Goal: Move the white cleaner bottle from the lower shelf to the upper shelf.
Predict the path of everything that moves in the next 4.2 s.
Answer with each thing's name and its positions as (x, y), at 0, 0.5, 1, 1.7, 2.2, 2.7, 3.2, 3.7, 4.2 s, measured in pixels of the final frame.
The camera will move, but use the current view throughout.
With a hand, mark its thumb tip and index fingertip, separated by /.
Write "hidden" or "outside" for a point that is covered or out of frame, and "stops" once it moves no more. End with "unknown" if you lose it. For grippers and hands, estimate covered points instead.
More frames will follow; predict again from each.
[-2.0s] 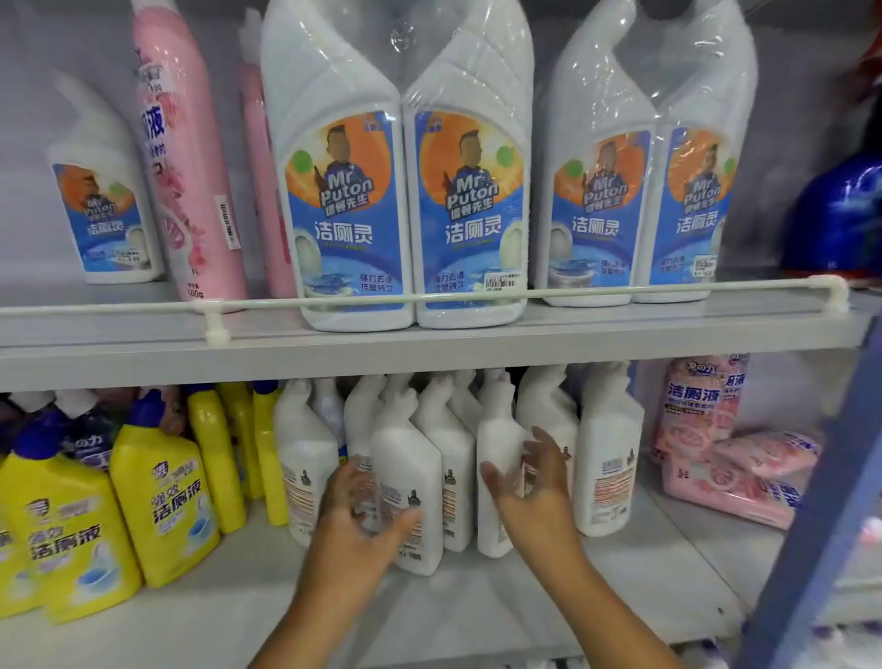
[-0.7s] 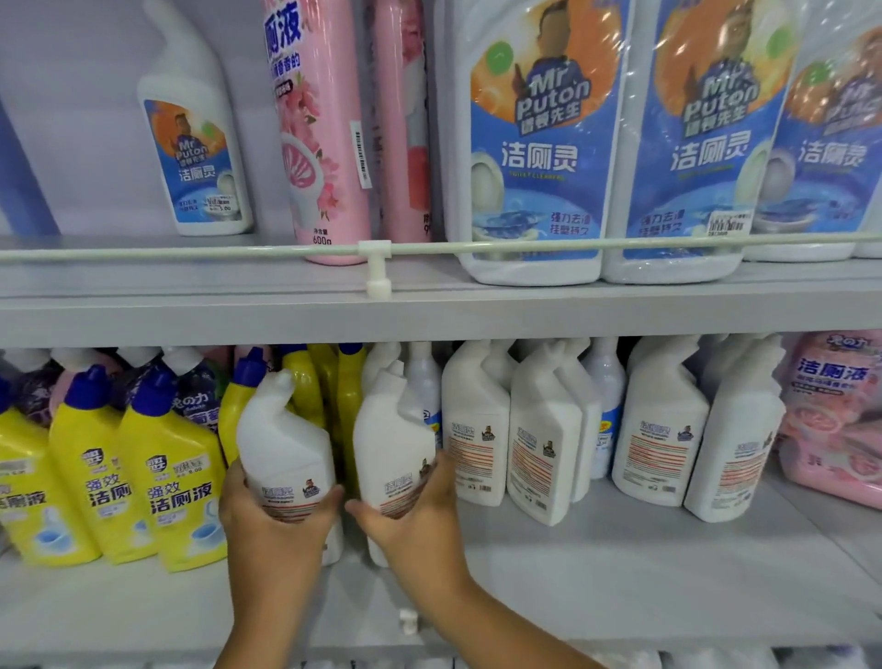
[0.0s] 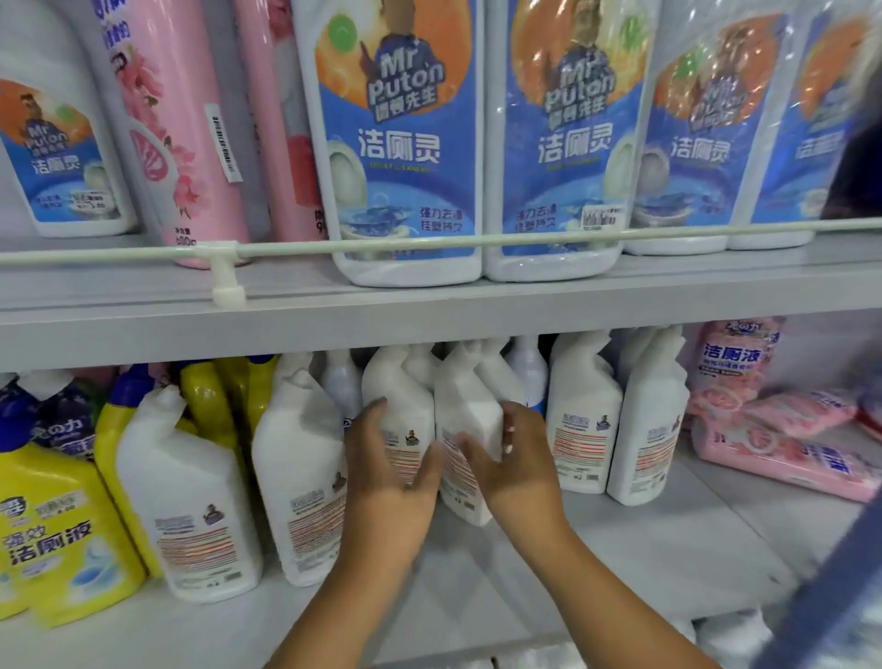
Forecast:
white angled-neck cleaner bottle: (401, 414) (427, 422) (264, 491) (161, 518) (237, 511) stops
white angled-neck cleaner bottle: (469, 435) (504, 449) (440, 465) (359, 457) (358, 445) stops
white angled-neck cleaner bottle: (425, 364) (425, 364) (425, 364) (425, 364) (425, 364) (465, 410) (334, 493) (300, 487) (282, 496)
white angled-neck cleaner bottle: (502, 379) (502, 379) (502, 379) (502, 379) (502, 379) (545, 420) (465, 422) (421, 417) (422, 410)
small white bottle with blue label: (528, 375) (528, 375) (528, 375) (528, 375) (528, 375) (528, 375) (528, 375) (528, 375) (529, 399)
left hand: (435, 445)/(386, 400) (474, 429)/(403, 395) (360, 512)/(217, 479) (239, 531)/(129, 509) (454, 423)/(421, 386) (485, 403)/(444, 379) (351, 438)/(304, 404) (318, 445)/(264, 423) (526, 382)/(497, 350)
right hand: (458, 433)/(486, 408) (503, 456)/(514, 431) (445, 496)/(447, 445) (372, 470)/(360, 436) (513, 398)/(525, 374) (510, 418)/(528, 385) (454, 417)/(450, 382) (424, 409)/(417, 372) (589, 432)/(575, 421)

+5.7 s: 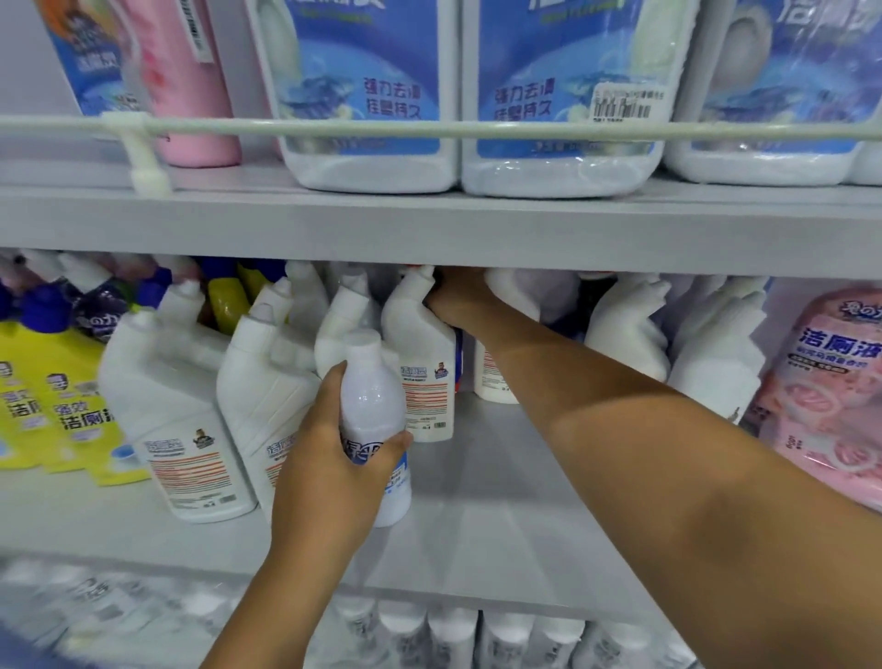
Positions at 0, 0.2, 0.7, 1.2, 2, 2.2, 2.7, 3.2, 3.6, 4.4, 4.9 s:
white angled-neck cleaner bottle: (627, 334) (627, 334) (627, 334) (627, 334) (604, 375) (581, 376) (466, 359) stops
white angled-neck cleaner bottle: hidden hidden hidden hidden hidden (642, 319) (642, 319) (595, 363) (531, 363) (526, 320) (526, 320)
white angled-neck cleaner bottle: (717, 361) (717, 361) (717, 361) (717, 361) (717, 361) (717, 361) (717, 361) (717, 361) (717, 361) (540, 402) (493, 395)
white angled-neck cleaner bottle: hidden hidden hidden hidden hidden hidden hidden hidden hidden (675, 372) (555, 384)
small white bottle with blue label: (373, 428) (373, 427) (437, 397) (459, 350) (470, 315) (470, 315) (470, 315) (470, 315) (470, 315) (470, 315) hidden
blue spray bottle with red trigger: hidden (459, 349) (525, 399) (547, 430) (435, 435) (429, 433) (431, 435) (385, 442) stops
left hand: (413, 435)/(364, 365) (411, 445)/(359, 372) (457, 415)/(429, 374) (464, 371)/(447, 377) (441, 464)/(440, 409) (436, 464)/(431, 410) (439, 462)/(436, 403) (425, 498)/(414, 474) (542, 424)/(557, 412) (543, 426)/(505, 405) (509, 429)/(471, 398)
right hand: (413, 282)/(414, 286) (427, 290)/(430, 300) (517, 349)/(533, 319) (552, 402)/(566, 351) (563, 353)/(622, 331) (545, 351)/(582, 336) (471, 330)/(476, 312) (563, 316)/(615, 301) (547, 330)/(549, 320) (666, 390)/(678, 375) (576, 415)/(563, 384)

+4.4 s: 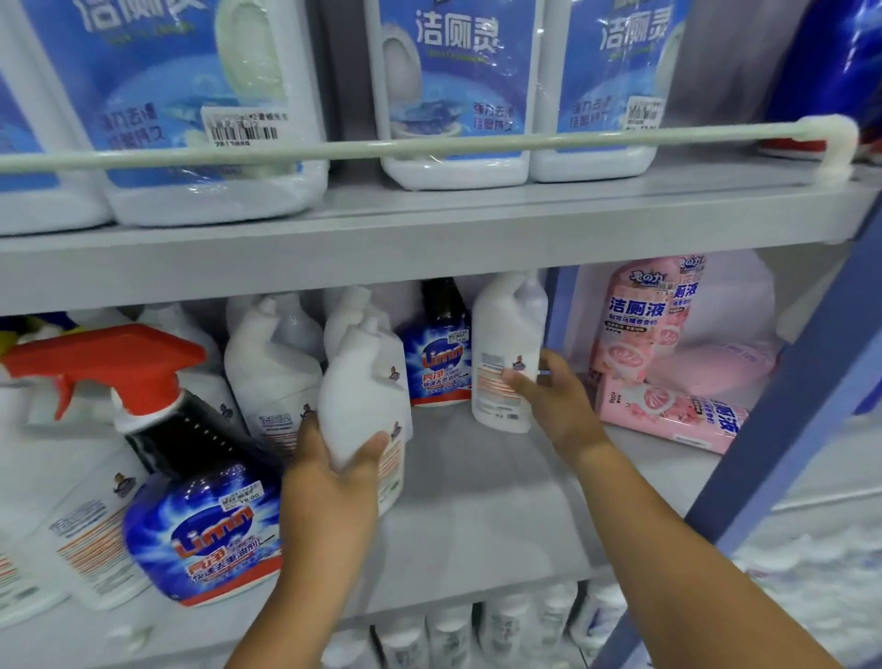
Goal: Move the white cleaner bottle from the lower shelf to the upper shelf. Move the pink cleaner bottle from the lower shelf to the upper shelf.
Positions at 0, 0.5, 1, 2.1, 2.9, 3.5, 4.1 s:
white angled-neck cleaner bottle: (365, 410) (327, 411) (329, 424) stops
white angled-neck cleaner bottle: (507, 355) (400, 386) stops
blue spray bottle with red trigger: (197, 490) (197, 490) (197, 490) (222, 496) outside outside outside
blue spray bottle with red trigger: (440, 352) (440, 352) (445, 353) (364, 478) outside outside outside
left hand: (377, 432)/(343, 418) (348, 441)/(305, 417) (255, 522)/(257, 481) (254, 547)/(213, 486) outside outside outside
right hand: (504, 372)/(514, 356) (425, 411)/(413, 383) (423, 297)/(431, 291) (400, 563)/(424, 498) outside outside outside

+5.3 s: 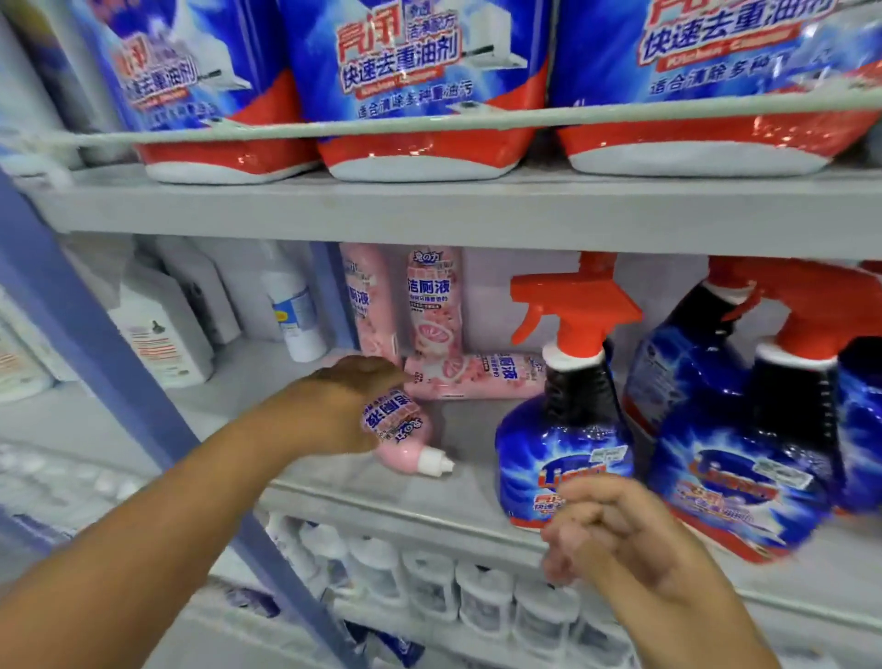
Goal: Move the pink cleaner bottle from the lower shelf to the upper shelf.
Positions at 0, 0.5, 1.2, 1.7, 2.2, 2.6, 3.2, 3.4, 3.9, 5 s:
pink cleaner bottle: (386, 421) (384, 408) (339, 355) (347, 366) (95, 484) outside (118, 368) (146, 368) (178, 351) (198, 331)
pink cleaner bottle: (480, 374) (480, 374) (450, 363) (452, 363) (204, 446) outside (78, 346) (128, 321) (93, 261) (93, 261)
left hand: (382, 439)/(413, 379) (374, 441)/(389, 372) (339, 385)/(320, 350) (346, 411)/(321, 357) (91, 574)/(57, 493) outside (91, 398)/(76, 355) (106, 431)/(88, 396) (129, 412)/(116, 393) (239, 441)/(263, 405)
right hand: (560, 530)/(557, 503) (445, 399)/(440, 383) (449, 338)/(456, 335) (431, 378)/(444, 367) (206, 513)/(287, 437) outside/(32, 519) (158, 383)/(174, 349) (190, 370)/(218, 341) (179, 410)/(187, 389) (380, 389)/(370, 373)

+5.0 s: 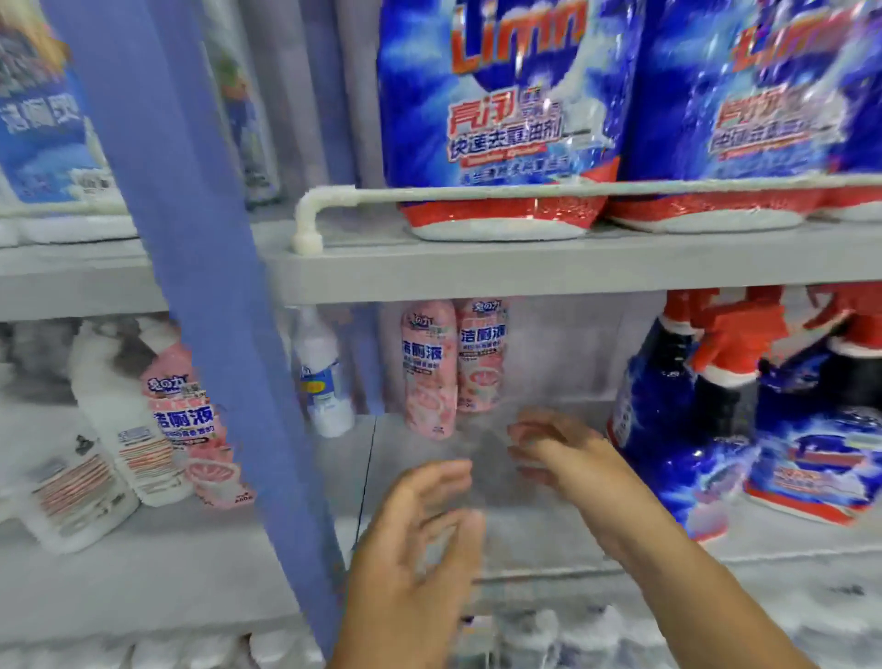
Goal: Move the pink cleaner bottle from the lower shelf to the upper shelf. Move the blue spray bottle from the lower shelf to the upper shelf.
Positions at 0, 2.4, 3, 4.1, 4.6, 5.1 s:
blue spray bottle with red trigger: (703, 448) (703, 448) (703, 448) (703, 448) (703, 448) (684, 455)
pink cleaner bottle: (430, 368) hidden outside hidden hidden hidden
pink cleaner bottle: (480, 353) hidden (209, 419) hidden hidden hidden

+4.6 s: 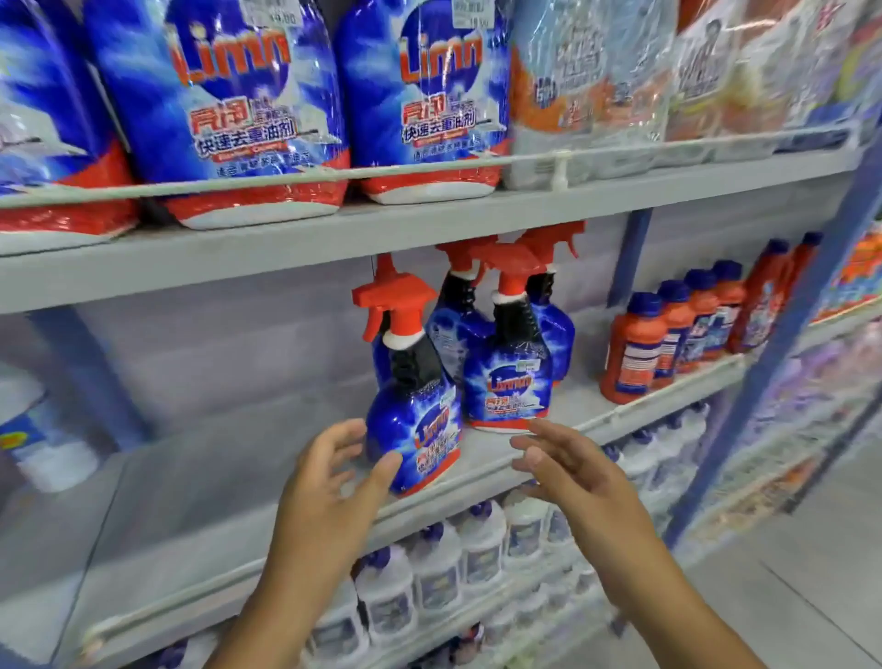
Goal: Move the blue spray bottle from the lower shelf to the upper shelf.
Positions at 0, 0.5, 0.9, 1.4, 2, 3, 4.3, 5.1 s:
blue spray bottle with red trigger: (412, 407) (409, 406) (247, 451) (163, 474) (232, 464) stops
blue spray bottle with red trigger: (507, 356) (503, 355) (458, 375) (318, 423) stops
blue spray bottle with red trigger: (458, 320) (458, 320) (458, 320) (458, 320) (480, 326) (493, 372) (532, 362) (540, 355)
blue spray bottle with red trigger: (547, 320) (547, 320) (547, 320) (547, 320) (540, 323) (575, 346) (602, 343) (618, 325)
left hand: (403, 458)/(373, 429) (427, 419)/(402, 375) (270, 463)/(239, 417) (193, 476)/(130, 447) (487, 320)/(462, 297) (498, 345)/(492, 334) (510, 349)/(507, 339) (408, 383)/(405, 371)
right hand: (533, 456)/(524, 429) (511, 352)/(522, 317) (458, 387)/(458, 349) (315, 432)/(315, 384) (527, 319)/(536, 296) (550, 324)/(559, 301) (587, 324)/(580, 296) (586, 340)/(588, 320)

